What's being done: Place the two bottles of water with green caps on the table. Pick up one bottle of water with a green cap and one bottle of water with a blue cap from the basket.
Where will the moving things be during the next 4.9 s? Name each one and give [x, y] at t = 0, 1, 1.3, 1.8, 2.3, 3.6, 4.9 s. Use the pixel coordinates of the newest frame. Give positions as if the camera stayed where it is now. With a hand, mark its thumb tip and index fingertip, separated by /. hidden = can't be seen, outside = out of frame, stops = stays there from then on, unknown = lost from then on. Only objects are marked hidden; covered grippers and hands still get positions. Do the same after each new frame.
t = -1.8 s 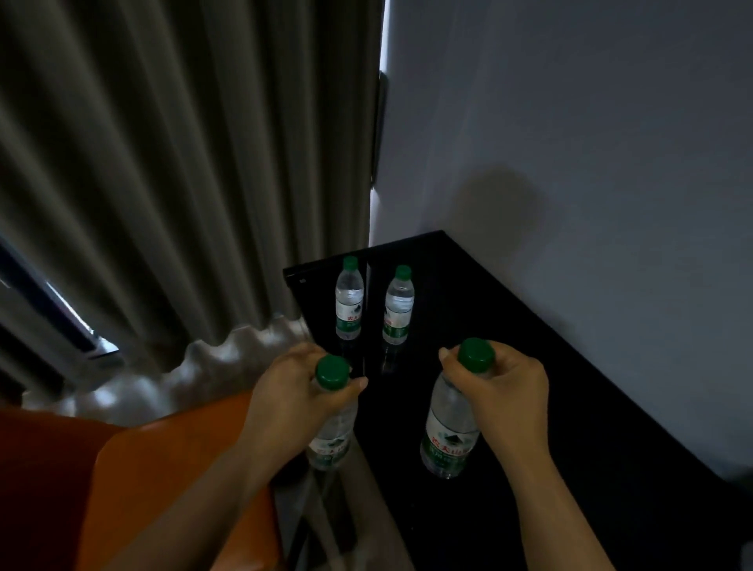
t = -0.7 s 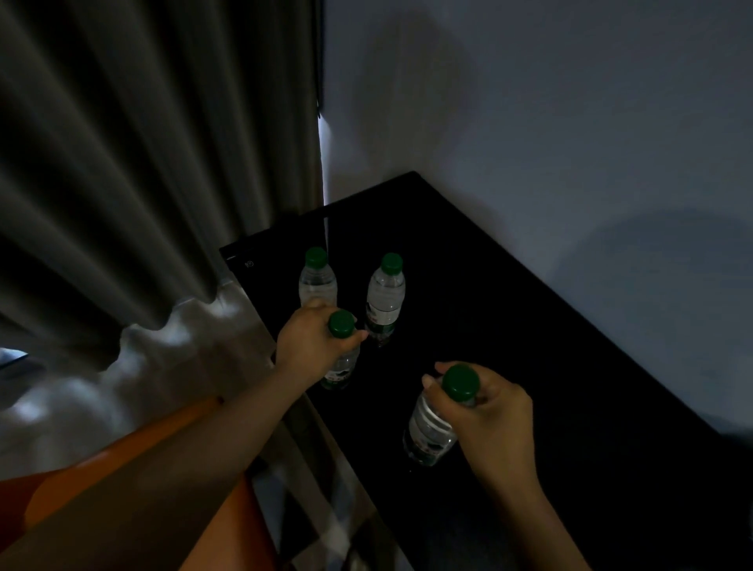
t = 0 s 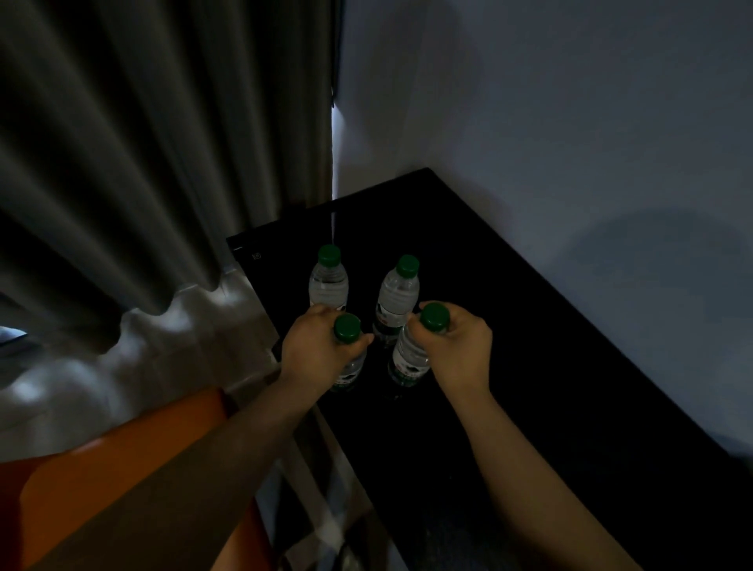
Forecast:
green-capped water bottle: [346, 359] [341, 371] [317, 389] [317, 389] hidden hidden hidden
left hand: [371, 335]/[351, 327] [369, 340]/[348, 341] [378, 348]/[375, 314] outside/[516, 523] unknown
right hand: [411, 319]/[416, 318] [425, 366]/[448, 336] [446, 434]/[458, 410] outside unknown

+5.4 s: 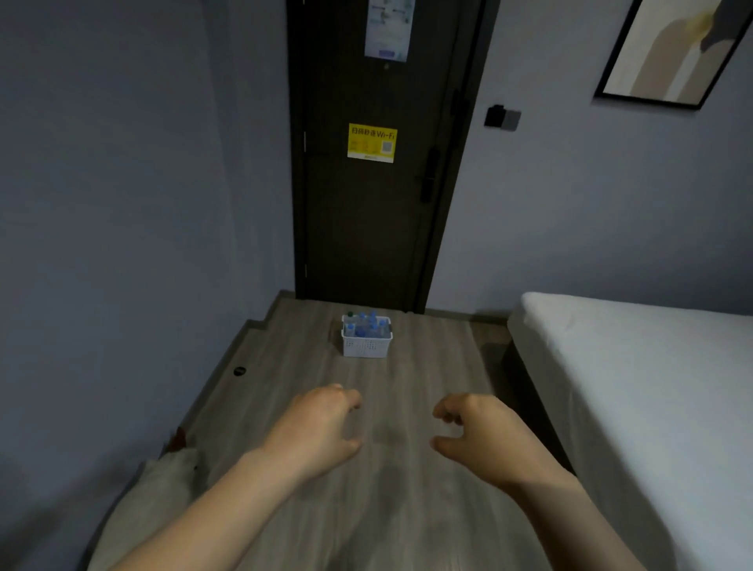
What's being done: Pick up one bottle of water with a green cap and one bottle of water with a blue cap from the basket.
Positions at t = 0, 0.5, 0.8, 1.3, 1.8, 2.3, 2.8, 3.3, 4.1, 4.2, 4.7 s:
left hand: [367, 432]/[365, 398] [383, 315]/[379, 304] [374, 285]/[370, 278] [359, 247]/[358, 242] [367, 226]/[366, 226] [370, 223]/[369, 223] [360, 243]/[357, 245] [351, 287]/[349, 288] [353, 312]/[351, 310] stops
right hand: [431, 436]/[428, 406] [424, 321]/[422, 309] [407, 290]/[406, 283] [384, 253]/[385, 249] [390, 231]/[390, 228] [393, 227]/[392, 227] [384, 246]/[384, 246] [373, 288]/[374, 288] [366, 317]/[367, 314] stops

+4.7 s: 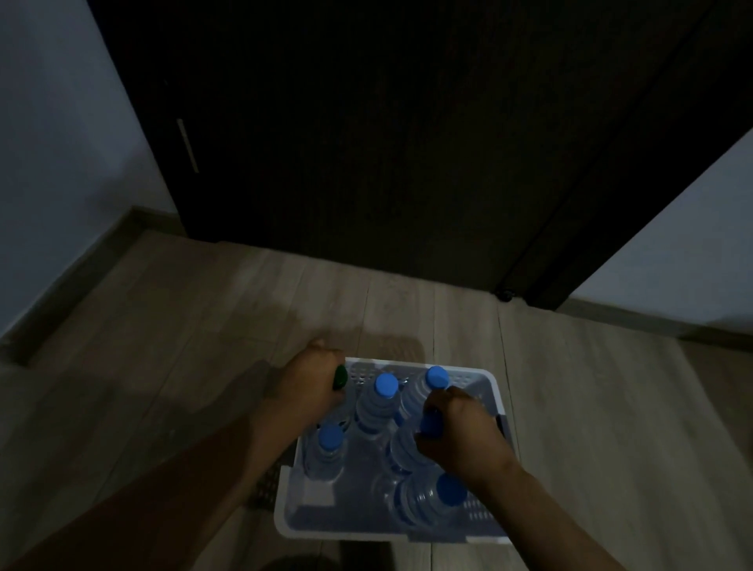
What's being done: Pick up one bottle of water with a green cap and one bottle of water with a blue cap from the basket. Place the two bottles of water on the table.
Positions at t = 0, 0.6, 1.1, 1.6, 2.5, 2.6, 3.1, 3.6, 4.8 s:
green-capped water bottle: [341, 400] [334, 378] [321, 180] hidden hidden hidden hidden hidden hidden
blue-capped water bottle: [411, 445] [435, 412] outside hidden hidden hidden hidden hidden hidden
left hand: [345, 387]/[343, 367] [343, 344]/[338, 329] unknown
right hand: [417, 432]/[419, 406] [445, 391]/[450, 368] unknown

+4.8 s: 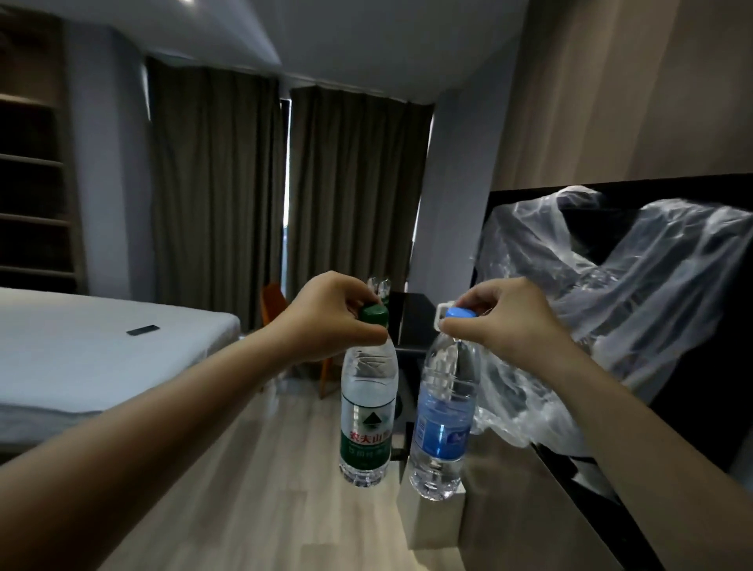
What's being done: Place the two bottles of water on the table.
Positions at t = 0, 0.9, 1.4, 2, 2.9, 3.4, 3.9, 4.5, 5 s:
green-capped water bottle: [369, 403] [299, 304] [320, 278] [321, 266] [339, 257] [343, 254] [348, 257] [368, 268] [372, 272]
blue-capped water bottle: [446, 409] [344, 315] [351, 292] [349, 282] [361, 272] [364, 274] [365, 275] [381, 282] [384, 287]
left hand: [390, 335]/[389, 313] [314, 284]/[316, 277] [328, 265]/[329, 261] [328, 259]/[330, 256] [343, 256]/[345, 254] [349, 257]/[349, 255] [355, 262]/[356, 260] [372, 274]/[373, 272] [375, 280]/[376, 278]
right hand: [438, 325]/[452, 319] [341, 275]/[346, 273] [347, 264]/[351, 262] [346, 259]/[350, 257] [359, 257]/[362, 255] [362, 259]/[364, 257] [364, 262]/[366, 259] [380, 270]/[382, 268] [384, 275]/[385, 273]

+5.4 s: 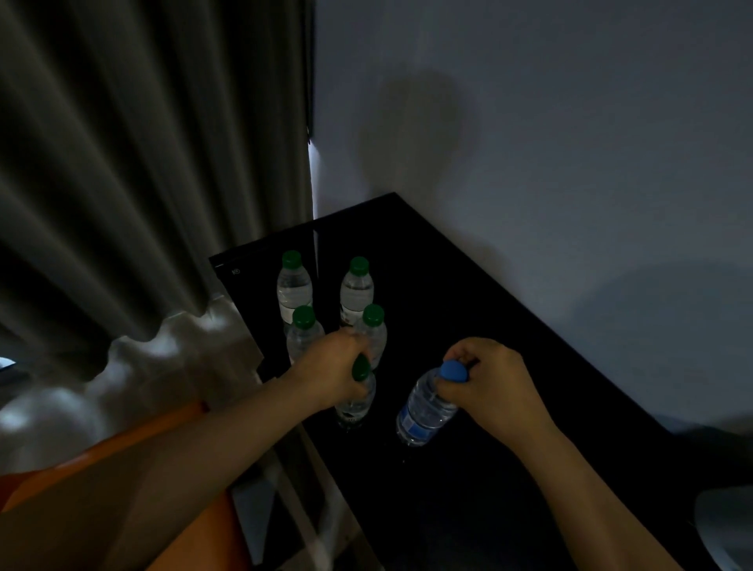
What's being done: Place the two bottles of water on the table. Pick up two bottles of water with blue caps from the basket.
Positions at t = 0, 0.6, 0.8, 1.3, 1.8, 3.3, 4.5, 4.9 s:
green-capped water bottle: [355, 394] [353, 388] [352, 388] [354, 389] [353, 393] [334, 441] hidden hidden
blue-capped water bottle: [428, 405] [416, 377] [411, 364] [405, 360] [408, 358] [408, 358] hidden hidden
left hand: [364, 382]/[365, 362] [364, 371]/[365, 349] [363, 372]/[363, 351] [362, 372]/[361, 350] [363, 369]/[357, 349] outside unknown
right hand: [439, 385]/[445, 371] [420, 359]/[424, 343] [415, 346]/[420, 330] [409, 341]/[416, 329] [436, 352]/[443, 330] outside unknown

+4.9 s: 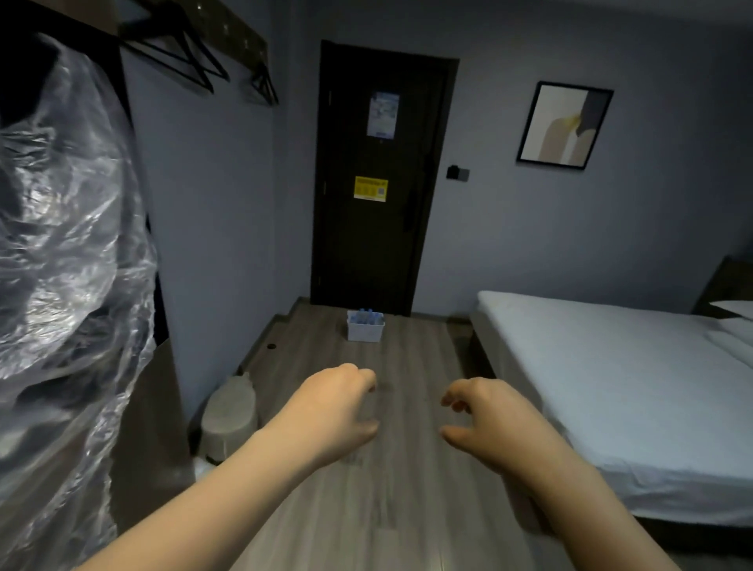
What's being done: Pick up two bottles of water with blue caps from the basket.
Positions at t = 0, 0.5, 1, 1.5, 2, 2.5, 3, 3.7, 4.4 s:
left hand: [381, 409]/[380, 378] [383, 315]/[381, 300] [376, 277]/[374, 269] [357, 254]/[356, 250] [367, 244]/[367, 241] [380, 242]/[380, 239] [374, 237]/[374, 236] [375, 241]/[375, 241] [374, 258]/[373, 259]
right hand: [433, 424]/[434, 393] [415, 329]/[414, 314] [399, 286]/[399, 277] [375, 259]/[377, 254] [384, 249]/[385, 246] [393, 247]/[394, 244] [388, 242]/[389, 240] [391, 243]/[392, 242] [390, 258]/[390, 259]

